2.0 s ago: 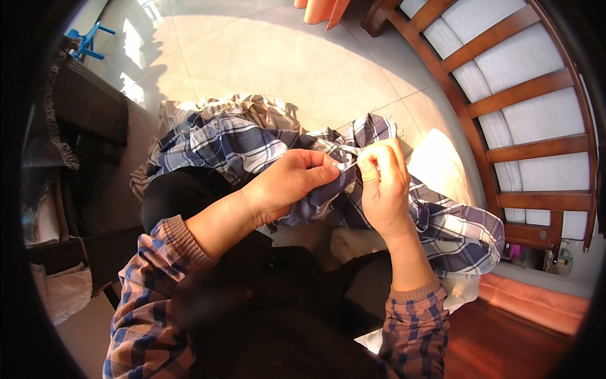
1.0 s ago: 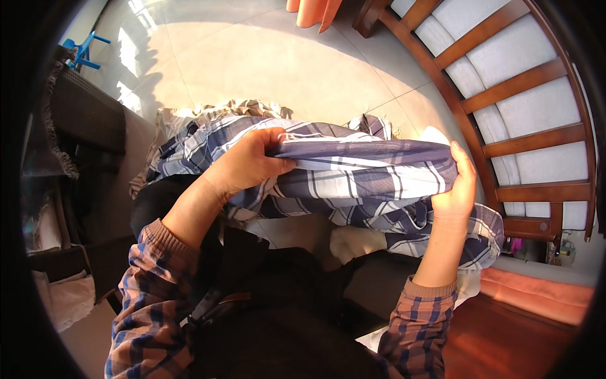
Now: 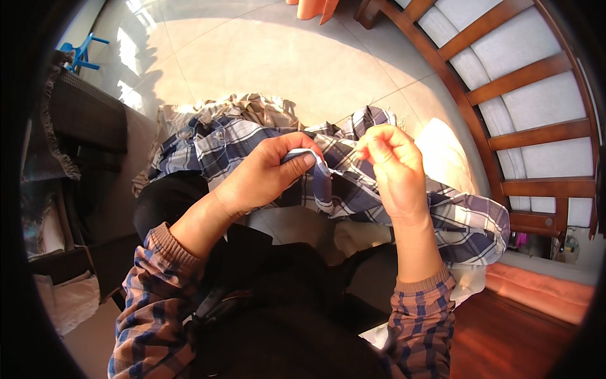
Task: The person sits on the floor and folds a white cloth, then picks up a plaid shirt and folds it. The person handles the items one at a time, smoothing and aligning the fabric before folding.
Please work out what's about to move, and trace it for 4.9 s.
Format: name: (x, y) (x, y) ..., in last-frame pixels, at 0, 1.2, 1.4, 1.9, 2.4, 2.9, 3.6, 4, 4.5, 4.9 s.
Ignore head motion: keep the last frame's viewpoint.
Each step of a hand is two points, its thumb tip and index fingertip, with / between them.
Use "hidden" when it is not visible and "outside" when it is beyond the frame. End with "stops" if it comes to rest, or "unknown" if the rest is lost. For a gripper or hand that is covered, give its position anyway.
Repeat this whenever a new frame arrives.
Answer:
blue and white plaid cloth: (336, 180) (323, 174) (319, 173) (333, 166) (329, 166) (327, 163) (326, 164) (326, 169) (321, 168) (316, 168)
left hand: (318, 159)/(321, 161) (298, 136)/(311, 145) (286, 129)/(301, 136) (273, 124)/(291, 127) (265, 122)/(284, 127) (256, 121)/(271, 122) (297, 215)/(315, 205) (296, 187)/(310, 155) (306, 176)/(295, 169) (291, 183)/(292, 172)
right hand: (369, 143)/(368, 144) (341, 157)/(336, 149) (345, 153)/(343, 145) (415, 122)/(409, 120) (391, 123)/(386, 125) (475, 123)/(479, 118) (373, 147)/(373, 137) (364, 160)/(370, 155) (343, 172)/(359, 171) (335, 178)/(332, 166)

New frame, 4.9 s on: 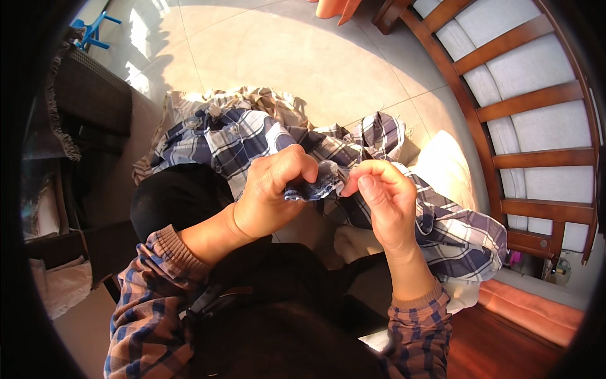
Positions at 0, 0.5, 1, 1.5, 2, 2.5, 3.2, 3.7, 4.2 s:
blue and white plaid cloth: (331, 175) (340, 178) (350, 175) (344, 177) (347, 182) (351, 183) (341, 185) (338, 185) (335, 186)
left hand: (304, 188)/(309, 179) (293, 193)/(297, 186) (313, 163)/(302, 153) (307, 141)/(311, 145) (331, 168)/(332, 169) (334, 194)/(326, 192) (332, 172)/(340, 174) stops
right hand: (351, 188)/(348, 175) (456, 149)/(468, 117) (436, 150)/(426, 149) (424, 163)/(426, 155) (429, 141)/(421, 144) (397, 148)/(387, 150) (365, 168)/(371, 168) (385, 161)/(387, 160) (357, 175)/(357, 163)

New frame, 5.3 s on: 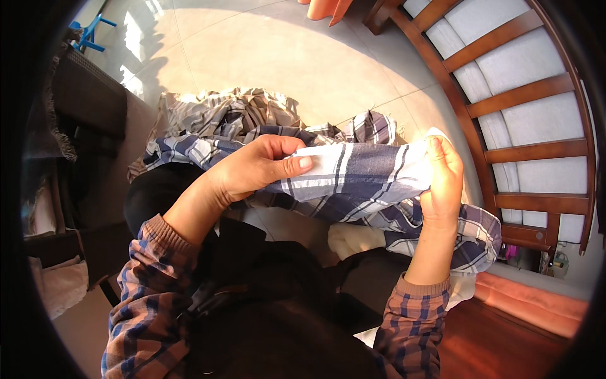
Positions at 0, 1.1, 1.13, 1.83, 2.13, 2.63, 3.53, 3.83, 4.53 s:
blue and white plaid cloth: (350, 180) (337, 176) (337, 179) (342, 183) (344, 172) (336, 181) (339, 176) (343, 175) (336, 175)
left hand: (316, 164)/(310, 171) (317, 147)/(305, 143) (315, 146)/(304, 143) (293, 143)/(291, 128) (304, 125)/(314, 120) (332, 139)/(338, 162) (329, 136)/(334, 140) (335, 148)/(343, 149) (324, 144)/(330, 145)
right hand: (436, 140)/(424, 141) (377, 141)/(368, 145) (386, 143)/(377, 147) (431, 147)/(423, 146) (436, 151)/(431, 147) (375, 139)/(374, 137) (398, 134)/(378, 127) (401, 134)/(406, 118) (375, 147)/(379, 147)

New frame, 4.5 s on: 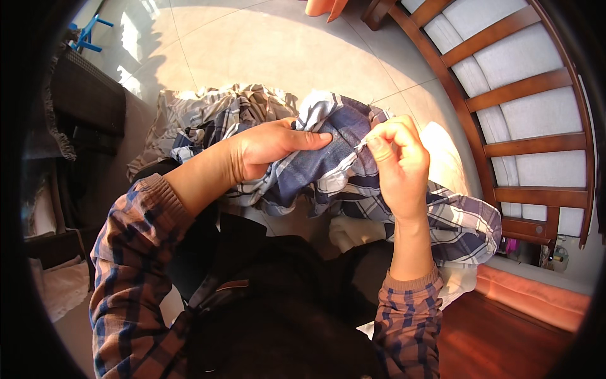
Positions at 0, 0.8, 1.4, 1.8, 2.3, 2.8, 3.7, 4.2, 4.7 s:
blue and white plaid cloth: (336, 166) (289, 140) (269, 111) (255, 136) (258, 107) (282, 124) (342, 107) (318, 130) (389, 171)
left hand: (324, 136)/(330, 137) (226, 48)/(238, 58) (213, 54)/(217, 57) (113, 49)/(123, 49) (95, 80)/(103, 78) (112, 65)/(119, 66) unknown
right hand: (374, 138)/(378, 138) (386, 120)/(371, 110) (368, 8)/(379, 4) (294, 203)/(312, 179) (465, 81)/(445, 82) (497, 89)/(488, 86) (527, 83)/(515, 77) (433, 40)/(432, 20) (552, 247)/(548, 227)

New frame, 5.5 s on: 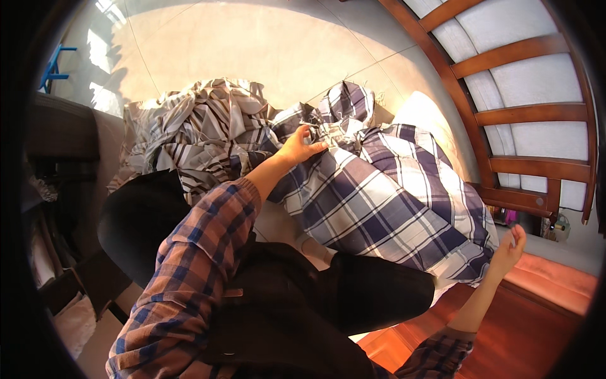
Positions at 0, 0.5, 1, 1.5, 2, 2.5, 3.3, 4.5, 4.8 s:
blue and white plaid cloth: (388, 189) (366, 182) (365, 191) (356, 188) (364, 199) (407, 221) (412, 202) (434, 220) (420, 196)
left hand: (322, 142)/(308, 130) (289, 180)/(291, 184) (296, 230)/(297, 219) (286, 234)/(283, 229) (303, 259)/(299, 241) (334, 218)/(349, 183) (325, 249)/(337, 235) (307, 160)/(307, 165) (307, 183)/(308, 180)
right hand: (508, 232)/(514, 225) (371, 198)/(369, 187) (298, 202)/(301, 204) (325, 203)/(324, 207) (321, 248)/(315, 233) (550, 307)/(552, 288) (388, 220)/(393, 204) (534, 285)/(534, 266) (513, 297)/(513, 285)

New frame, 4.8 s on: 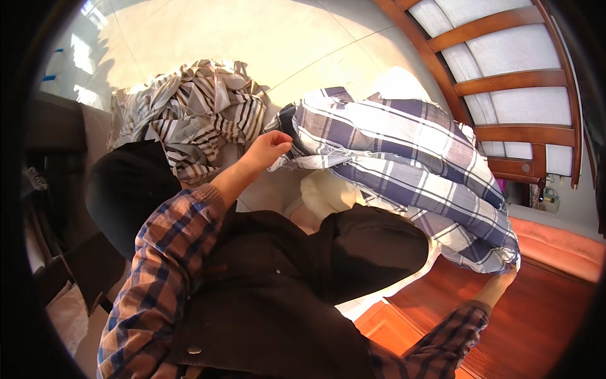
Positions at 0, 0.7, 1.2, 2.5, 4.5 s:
blue and white plaid cloth: (407, 166) (400, 163) (386, 152) (385, 180) (396, 181)
left hand: (292, 146)/(293, 143) (305, 141)/(303, 141) (315, 11)/(302, 20) (326, 182)/(327, 177) outside
right hand: (513, 261)/(512, 250) (400, 195)/(407, 171) (413, 179)/(421, 169) (460, 225)/(467, 218) (444, 217)/(455, 213)

